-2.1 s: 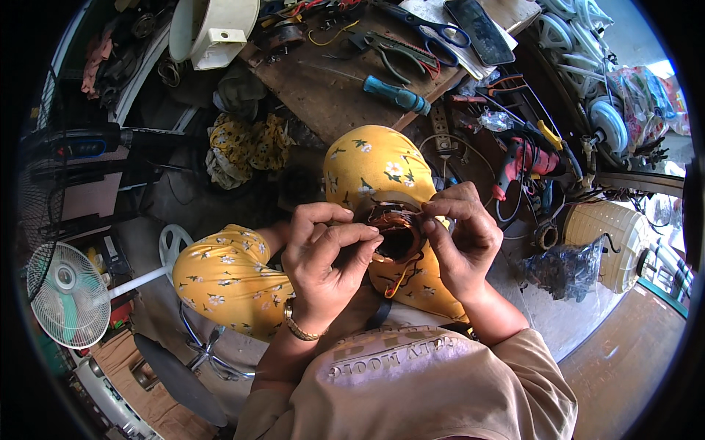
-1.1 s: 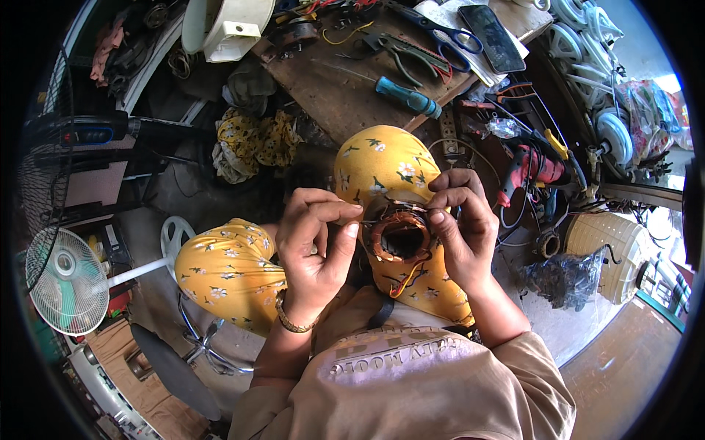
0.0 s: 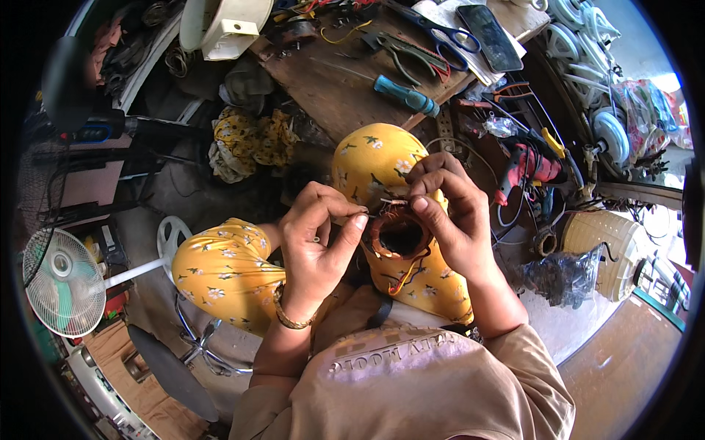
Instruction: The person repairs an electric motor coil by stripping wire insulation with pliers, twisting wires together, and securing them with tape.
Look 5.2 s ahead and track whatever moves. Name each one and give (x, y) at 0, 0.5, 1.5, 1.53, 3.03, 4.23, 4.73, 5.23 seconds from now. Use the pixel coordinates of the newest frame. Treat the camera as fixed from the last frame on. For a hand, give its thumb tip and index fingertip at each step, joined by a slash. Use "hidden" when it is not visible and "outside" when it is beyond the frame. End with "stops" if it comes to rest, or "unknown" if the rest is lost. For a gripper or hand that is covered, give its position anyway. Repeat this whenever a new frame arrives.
copper-wound motor stator with lead wires: (399, 232) (397, 225) (383, 236) (384, 236) (412, 234) (417, 231) (416, 232) (411, 227)
left hand: (361, 216)/(358, 214) (355, 210)/(349, 207) (345, 230)/(335, 216) (348, 231)/(336, 217) (370, 245)/(361, 229) (364, 243)/(365, 233) (358, 241)/(361, 232) (341, 230)/(347, 226)
right hand: (411, 205)/(412, 198) (401, 186)/(402, 184) (404, 277)/(411, 262) (404, 277)/(411, 263) (450, 219)/(442, 206) (462, 219)/(443, 212) (462, 223)/(441, 214) (456, 225)/(434, 208)

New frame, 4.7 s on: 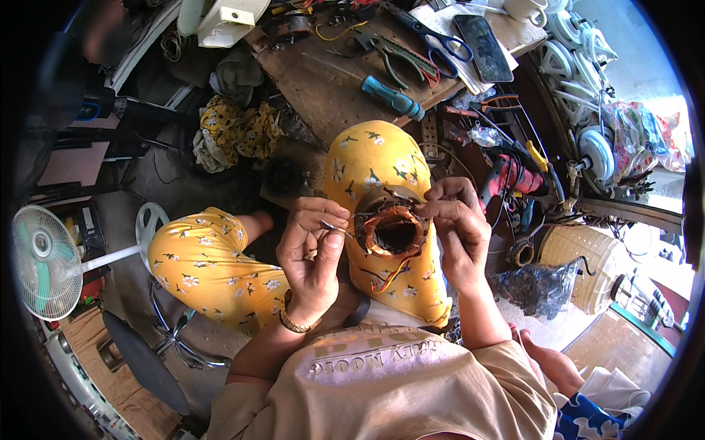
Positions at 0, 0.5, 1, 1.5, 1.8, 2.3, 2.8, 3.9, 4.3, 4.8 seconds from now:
copper-wound motor stator with lead wires: (392, 228) (388, 223) (386, 222) (383, 221) (380, 221) (374, 221) (371, 218) (351, 217) (349, 215) (349, 211)
left hand: (335, 232)/(339, 224) (319, 220)/(325, 217) (319, 217)/(326, 216) (317, 218)/(325, 216) (315, 217)/(322, 217) (313, 218)/(319, 216) (306, 218)/(315, 213) (316, 224)/(296, 195) (308, 219)/(291, 189) (309, 214)/(291, 186)
right hand: (439, 223)/(419, 211) (433, 225)/(412, 206) (410, 250)/(424, 239) (404, 257)/(415, 252) (400, 258)/(414, 250) (376, 264)/(406, 237) (392, 264)/(408, 245) (396, 253)/(388, 246) (390, 253)/(382, 248) (404, 227)/(384, 240)

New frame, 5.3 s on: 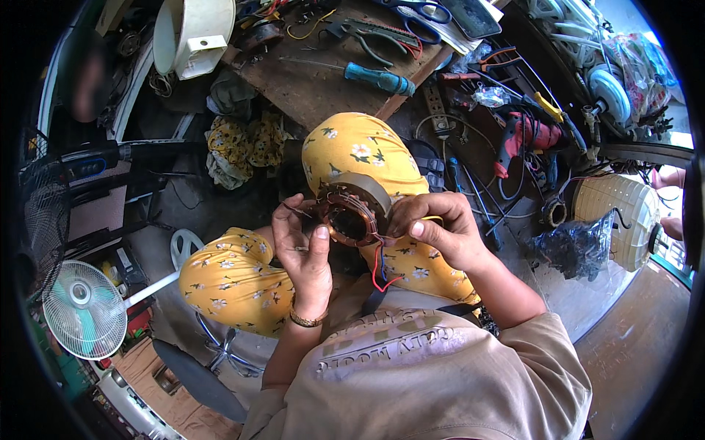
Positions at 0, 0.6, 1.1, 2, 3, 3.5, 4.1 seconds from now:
copper-wound motor stator with lead wires: (352, 211) (357, 212) (357, 213) (361, 212) (378, 211) (378, 212) (368, 220)
left hand: (320, 223)/(294, 194) (327, 228)/(298, 196) (326, 226)/(298, 196) (332, 227)/(303, 197) (352, 228)/(322, 204) (296, 194)/(301, 174) (341, 200)/(341, 188)
right hand: (405, 228)/(400, 236) (435, 242)/(413, 222) (434, 245)/(398, 234) (437, 244)/(437, 234) (435, 229)/(441, 218) (434, 231)/(439, 224) (434, 234)/(435, 228)

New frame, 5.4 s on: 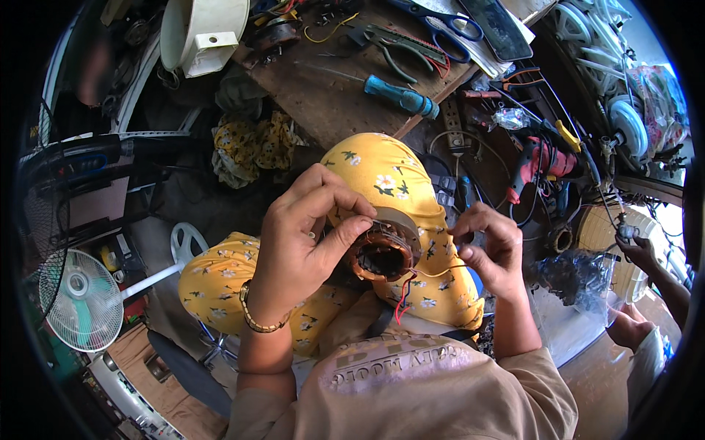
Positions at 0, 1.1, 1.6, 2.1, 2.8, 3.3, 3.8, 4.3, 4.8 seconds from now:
left hand: (370, 221)/(360, 215) (372, 220)/(365, 209) (370, 206)/(362, 206) (369, 211)/(362, 205) (364, 204)/(362, 200) (370, 205)/(372, 198) (381, 216)/(376, 207) (391, 221)/(383, 213) (393, 222)/(383, 214)
right hand: (455, 251)/(456, 237) (395, 220)/(399, 212) (393, 217)/(401, 212) (394, 219)/(398, 212) (431, 215)/(422, 209) (400, 213)/(394, 200) (394, 214)/(397, 203) (404, 194)/(408, 187) (408, 36)/(421, 34)

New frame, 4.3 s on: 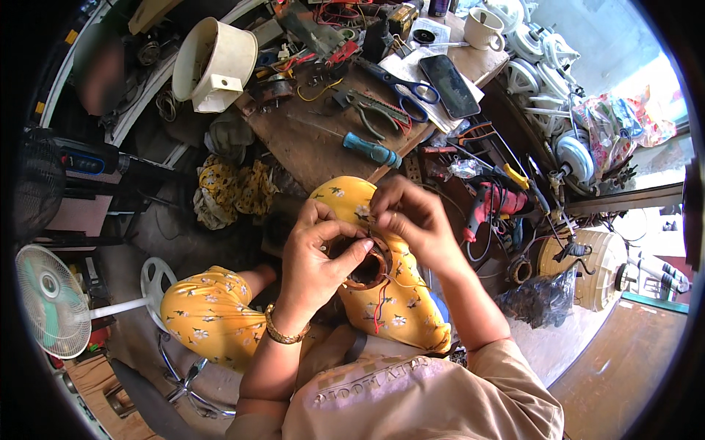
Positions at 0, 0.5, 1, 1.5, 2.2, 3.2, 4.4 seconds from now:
copper-wound motor stator with lead wires: (365, 264) (370, 264) (347, 265) (343, 266) (384, 263) (344, 259) (352, 277)
right hand: (376, 220)/(379, 215) (382, 100)/(392, 99) (455, 222)/(453, 233) (423, 256)/(426, 251) (390, 108)/(394, 105) (457, 244)/(459, 239) (463, 140)/(463, 122)

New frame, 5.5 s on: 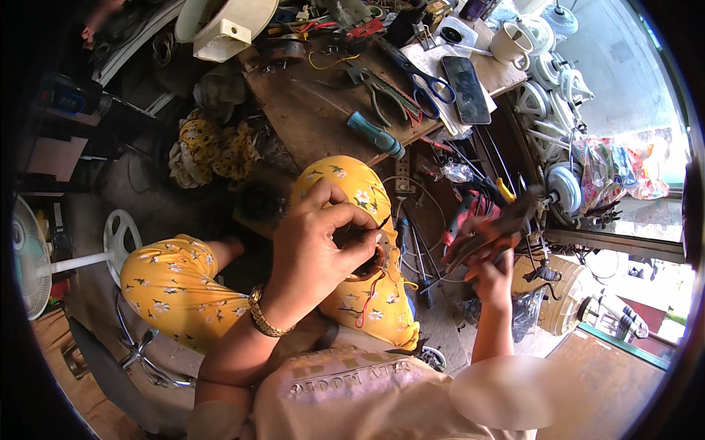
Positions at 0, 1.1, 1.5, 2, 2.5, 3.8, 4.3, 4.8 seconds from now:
orange-handled pliers: (490, 240) (427, 246) (425, 248) (424, 247) (455, 252) (440, 253) (420, 253) (419, 255)
left hand: (372, 235)/(366, 227) (379, 234)/(371, 224) (376, 234)/(368, 224) (376, 237)/(364, 212) (79, 116)/(73, 125) (258, 190)/(259, 178) (372, 237)/(363, 222) (371, 234)/(366, 224)
right hand: (471, 263)/(476, 231) (440, 270)/(431, 245) (441, 268)/(433, 244) (435, 264)/(428, 242) (448, 261)/(452, 236) (442, 277)/(443, 250) (427, 275)/(424, 250) (423, 272)/(417, 246)

